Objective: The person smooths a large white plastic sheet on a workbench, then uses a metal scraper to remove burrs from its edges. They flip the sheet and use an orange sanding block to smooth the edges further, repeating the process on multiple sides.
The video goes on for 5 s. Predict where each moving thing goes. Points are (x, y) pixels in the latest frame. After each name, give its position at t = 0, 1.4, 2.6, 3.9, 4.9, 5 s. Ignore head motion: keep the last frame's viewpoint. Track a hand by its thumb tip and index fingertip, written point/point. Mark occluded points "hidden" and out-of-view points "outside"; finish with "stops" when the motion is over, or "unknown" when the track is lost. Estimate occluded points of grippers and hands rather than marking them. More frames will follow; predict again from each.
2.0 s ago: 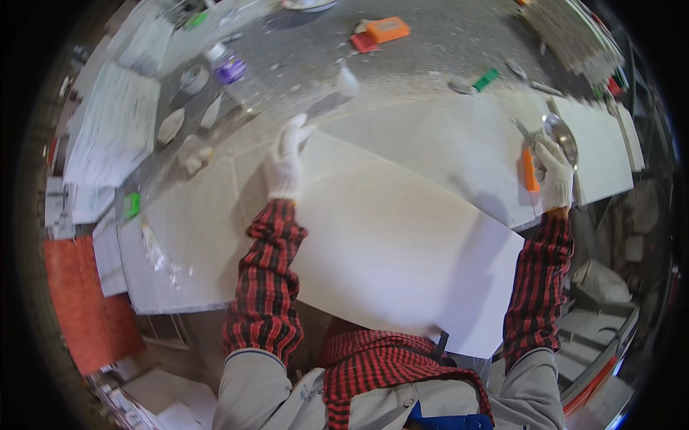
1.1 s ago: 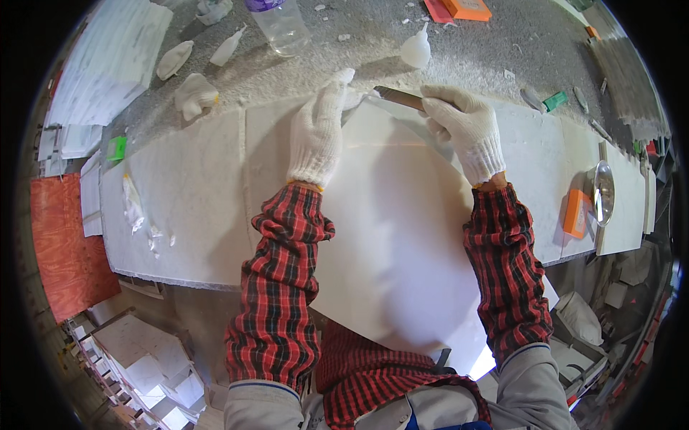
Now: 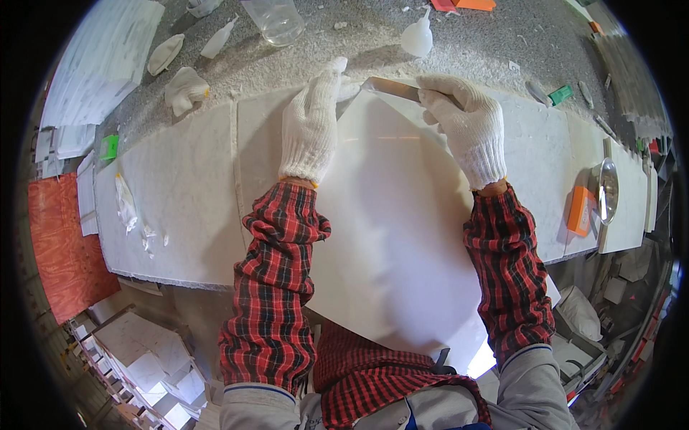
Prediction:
metal scraper blade: (395, 89) (602, 202) (425, 93) (397, 89) (582, 163) (603, 200)
left hand: (328, 74)/(341, 65) (312, 83)/(324, 71) (323, 74)/(335, 65) (322, 72)/(335, 63) (318, 73)/(329, 63) (316, 72)/(328, 62)
right hand: (430, 96)/(423, 84) (613, 214)/(613, 208) (458, 102)/(452, 92) (432, 94)/(424, 84) (591, 183)/(592, 172) (609, 208)/(612, 198)

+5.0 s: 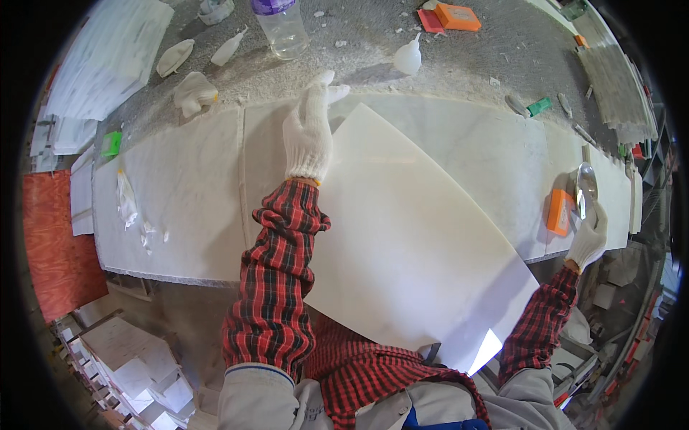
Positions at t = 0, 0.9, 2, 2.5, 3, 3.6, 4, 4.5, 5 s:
small white squeeze bottle: (407, 58) (411, 58) (403, 120) (401, 119) (400, 117) (401, 117) (401, 117) (463, 95) (448, 73)
right hand: (588, 208)/(591, 199) (412, 79)/(428, 51) (417, 118)/(413, 114) (413, 116)/(411, 114) (413, 115)/(411, 112) (414, 114)/(410, 112) (415, 114)/(412, 112) (465, 102)/(458, 91) (449, 80)/(456, 67)

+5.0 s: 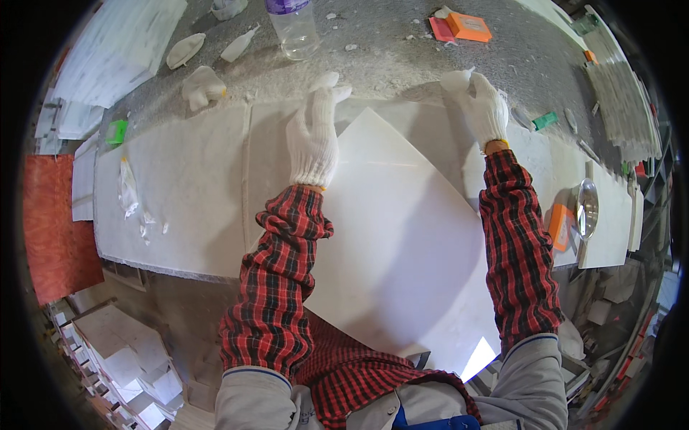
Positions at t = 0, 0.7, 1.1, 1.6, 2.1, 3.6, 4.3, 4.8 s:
large white rectangular sheet: (401, 249) (401, 249) (401, 249) (401, 249) (401, 249) (401, 249) (401, 249) (385, 246)
metal scraper blade: hidden (582, 213) (577, 214) (576, 206) (568, 198) (406, 120) (404, 115) (455, 106)
left hand: (322, 88)/(333, 80) (309, 89)/(314, 77) (306, 88)/(311, 77) (310, 89)/(313, 78) (308, 91)/(310, 78) (317, 89)/(327, 79) (328, 92)/(329, 79) (358, 103)/(331, 69)
right hand: (457, 89)/(464, 76) (577, 233)/(585, 232) (577, 234)/(582, 223) (581, 218)/(580, 219) (575, 209)/(571, 205) (432, 132)/(424, 129) (430, 127)/(422, 123) (473, 124)/(471, 122)

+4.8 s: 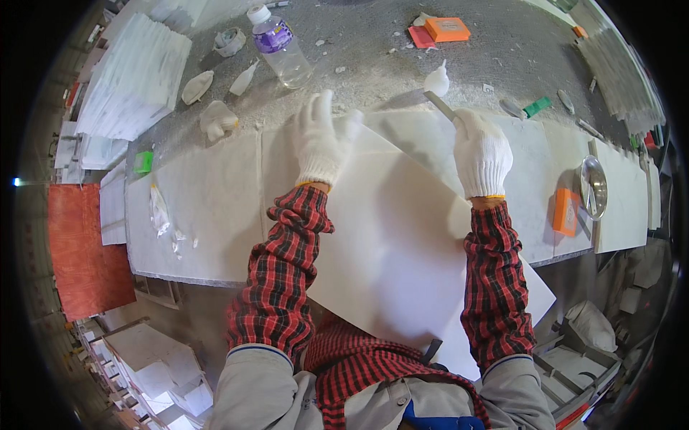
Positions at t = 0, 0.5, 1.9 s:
large white rectangular sheet: (401, 247) (416, 237) (427, 255)
metal scraper blade: (441, 106) (417, 148) (394, 129)
left hand: (354, 117)/(327, 91) (355, 113)/(355, 107) (383, 150)/(384, 137)
right hand: (459, 120)/(458, 119) (421, 174)/(422, 163) (394, 161)/(404, 135)

